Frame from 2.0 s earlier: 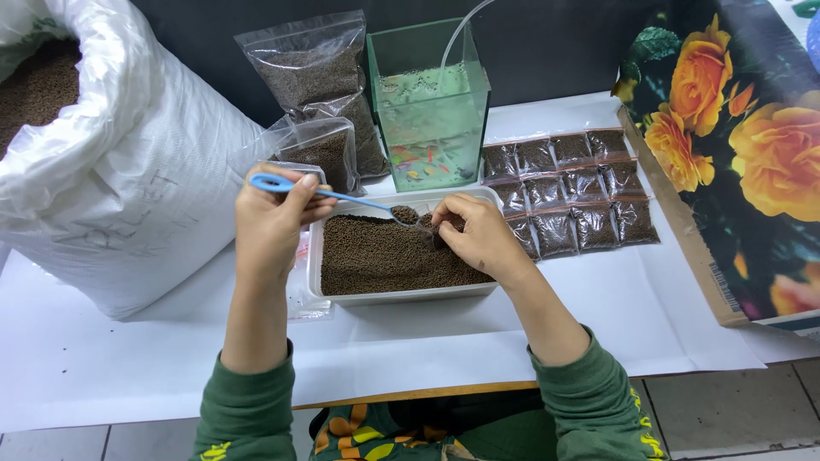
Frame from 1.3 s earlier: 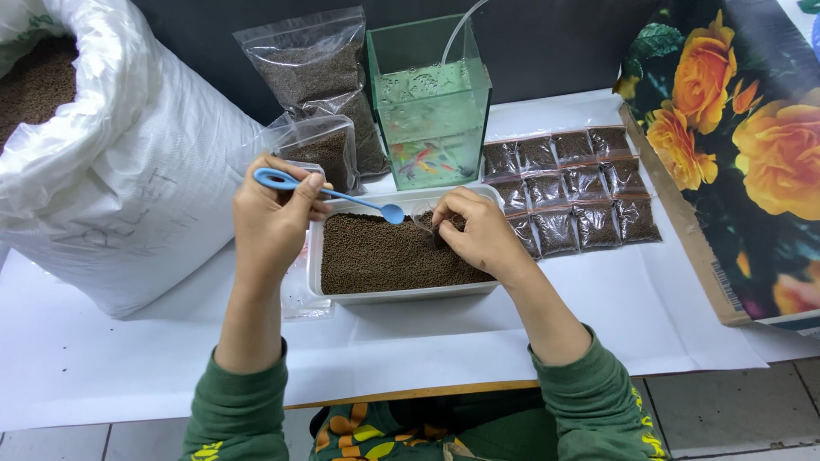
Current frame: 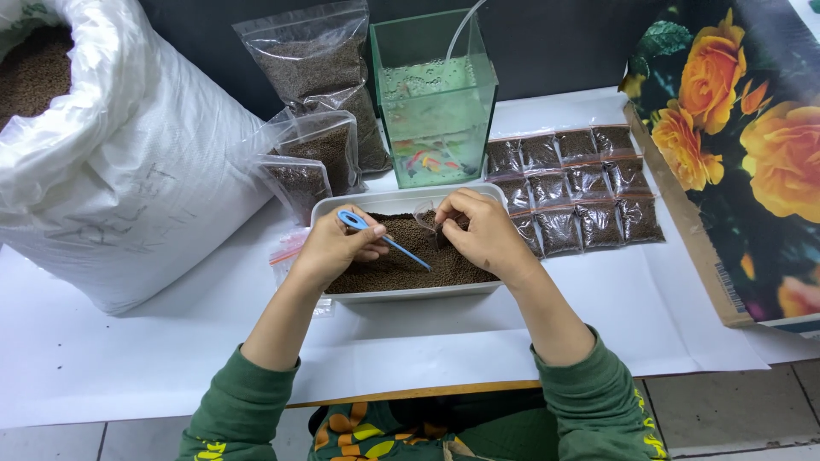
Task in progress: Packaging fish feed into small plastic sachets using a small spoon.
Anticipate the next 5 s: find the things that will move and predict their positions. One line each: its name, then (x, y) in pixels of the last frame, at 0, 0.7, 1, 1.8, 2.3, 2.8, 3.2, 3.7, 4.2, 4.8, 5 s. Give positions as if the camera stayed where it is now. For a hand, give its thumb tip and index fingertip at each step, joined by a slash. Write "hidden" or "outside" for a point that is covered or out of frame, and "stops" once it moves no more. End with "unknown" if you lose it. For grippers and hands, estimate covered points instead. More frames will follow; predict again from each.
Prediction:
small blue plastic spoon: (388, 241) (382, 226) (353, 194) (348, 215) (365, 233) (352, 227) stops
small clear zip sachet: (432, 225) (437, 224) (446, 226) (440, 228) (439, 227) (426, 226) (427, 237) (421, 236) (429, 236) (436, 238) (434, 242)
left hand: (386, 229)/(378, 228) (355, 206)/(351, 209) (322, 177)/(318, 178) (340, 205)/(332, 205) (362, 226)/(341, 205) (433, 241)/(420, 201) (419, 233)/(426, 228) (405, 217)/(425, 219) (425, 238)/(422, 216) (420, 228)/(419, 217) (415, 227)/(417, 222)
right hand: (449, 223)/(441, 221) (461, 209)/(446, 209) (462, 209)/(445, 209) (457, 215)/(443, 213) (456, 216)/(444, 215) (445, 215)/(439, 210) (433, 226)/(426, 221) (439, 214)/(435, 211) (438, 215)/(434, 218) (444, 207)/(438, 209) (441, 214)/(435, 212)

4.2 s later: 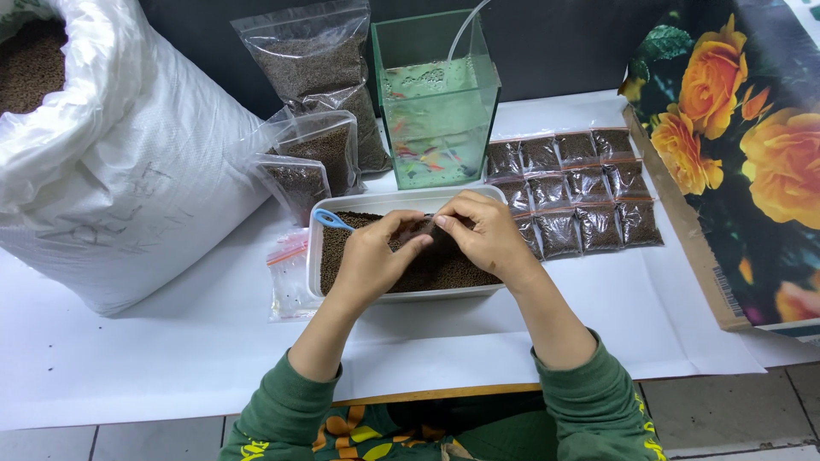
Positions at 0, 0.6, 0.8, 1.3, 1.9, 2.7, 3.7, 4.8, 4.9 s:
small clear zip sachet: (429, 238) (436, 241) (434, 244) (430, 249) (431, 256) (423, 239) (427, 245) stops
left hand: (425, 240)/(422, 218) (420, 230)/(419, 219) (415, 229)/(417, 223) (409, 237)/(415, 203) (411, 240)/(421, 214) (403, 224)/(411, 224) (419, 236)/(417, 235) (421, 236)/(419, 234) (420, 228)/(418, 226)
right hand: (438, 217)/(434, 220) (445, 209)/(439, 211) (441, 216)/(436, 214) (440, 228)/(433, 234) (438, 236)/(436, 241) (446, 220)/(438, 216) (437, 234)/(435, 231) (436, 230)/(436, 230) (441, 221)/(439, 220)

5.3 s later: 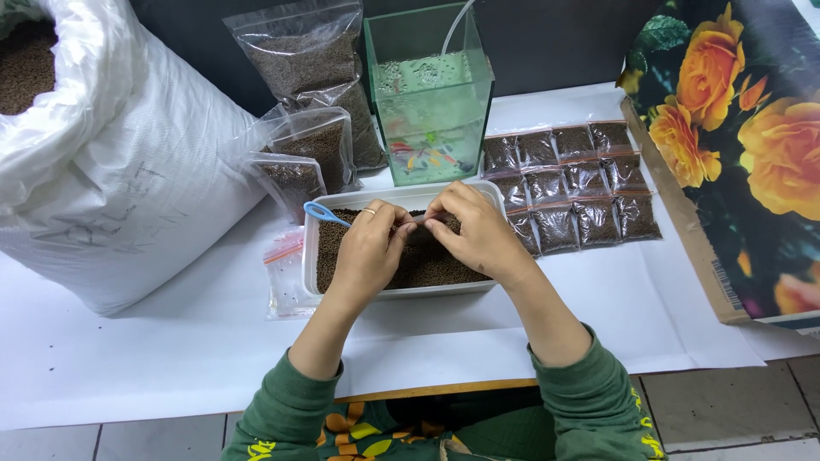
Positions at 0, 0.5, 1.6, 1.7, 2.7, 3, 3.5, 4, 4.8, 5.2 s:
small clear zip sachet: (420, 237) (425, 240) (413, 230) (413, 230) (413, 216) (415, 220) (423, 225) (420, 214) stops
left hand: (410, 225)/(406, 225) (420, 235)/(415, 228) (398, 213)/(399, 218) (397, 213)/(398, 218) (415, 227)/(401, 190) (414, 228)/(403, 212) (416, 226)/(414, 217) (420, 230)/(409, 205) (414, 225)/(408, 219) (416, 224)/(403, 205)
right hand: (428, 225)/(430, 218) (427, 227)/(429, 225) (433, 211)/(435, 210) (435, 208)/(435, 210) (426, 225)/(418, 200) (423, 242)/(416, 179) (421, 246)/(412, 206) (426, 222)/(424, 193) (421, 234)/(421, 194) (422, 239)/(425, 190)

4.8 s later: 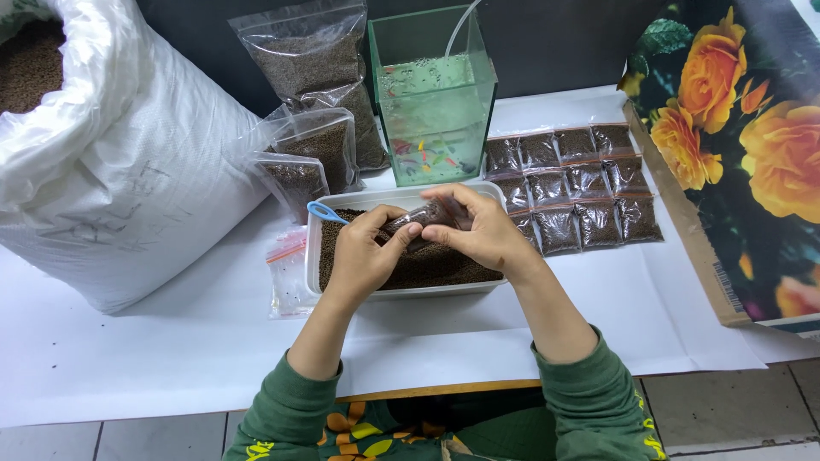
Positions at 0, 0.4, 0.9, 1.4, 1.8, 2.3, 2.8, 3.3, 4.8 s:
small clear zip sachet: (420, 218) (418, 216) (585, 220) (547, 231) (530, 214) (528, 212) (530, 213) (532, 261) (546, 161)
left hand: (417, 225)/(411, 219) (419, 224)/(405, 205) stops
right hand: (424, 234)/(424, 194) (424, 239)/(427, 190) (576, 236)/(586, 196) (552, 236)/(554, 207) (532, 212)/(525, 180) (521, 226)/(527, 172) (520, 222)/(522, 184) (525, 277)/(533, 261) (539, 156)/(572, 136)

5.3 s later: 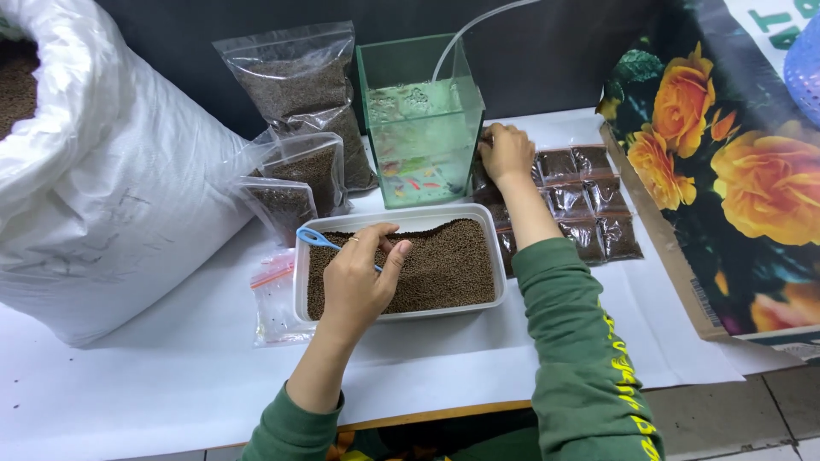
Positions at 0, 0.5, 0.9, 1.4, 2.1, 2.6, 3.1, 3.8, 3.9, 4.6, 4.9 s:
small clear zip sachet: hidden hidden hidden (268, 294) (230, 281) (406, 266) (408, 251) (411, 266) (409, 265) (403, 258) (396, 254)
left hand: (408, 243)/(396, 230) (407, 244)/(395, 231) (344, 243)/(339, 232) (272, 289)/(253, 280) (216, 283)/(223, 280) (386, 252)/(397, 246) (417, 272)/(394, 267) (402, 276)/(395, 288) (402, 277)/(392, 283) (406, 268)/(402, 228) (392, 266)/(401, 235)
right hand: (481, 145)/(487, 135) (504, 129)/(506, 110) (425, 235)/(422, 231) (421, 252)/(415, 246) (419, 257)/(413, 250) (418, 261)/(403, 239) (418, 257)/(416, 255) (424, 251)/(429, 260) (429, 254)/(429, 258) (417, 268)/(399, 257) (418, 284)/(390, 257)

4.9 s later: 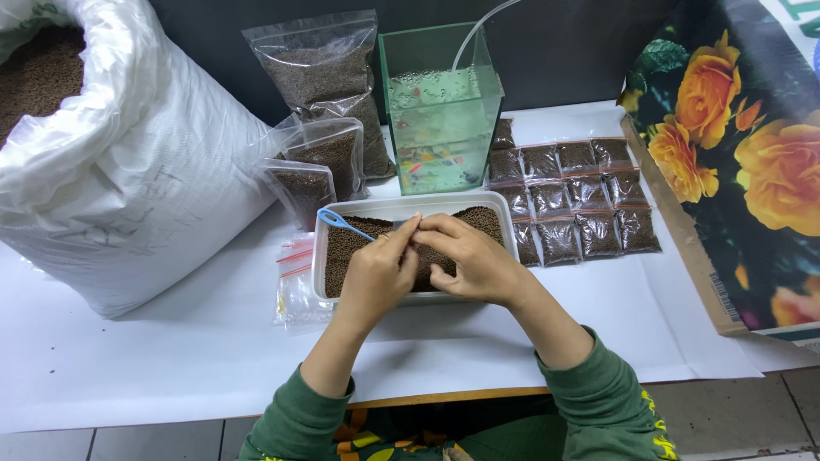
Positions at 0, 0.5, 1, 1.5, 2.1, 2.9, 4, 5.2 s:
small blue plastic spoon: (357, 232) (357, 232) (357, 232) (357, 232) (377, 234) (382, 243) (381, 222) (387, 238)
small clear zip sachet: (413, 236) (418, 251) (423, 248) (422, 237) (433, 229) (441, 230) stops
left hand: (408, 248)/(418, 218) (398, 245)/(415, 232) (410, 250)/(421, 235) (414, 250)/(415, 222) (372, 227)/(367, 205) (382, 238)/(380, 236) (370, 215)/(363, 212) (386, 235)/(382, 226)
right hand: (433, 265)/(407, 238) (435, 251)/(423, 239) (442, 240)/(426, 231) (438, 229)/(430, 230) (447, 214)/(441, 215) (453, 221)/(449, 214) (460, 226)/(454, 222) (459, 226)/(453, 220)

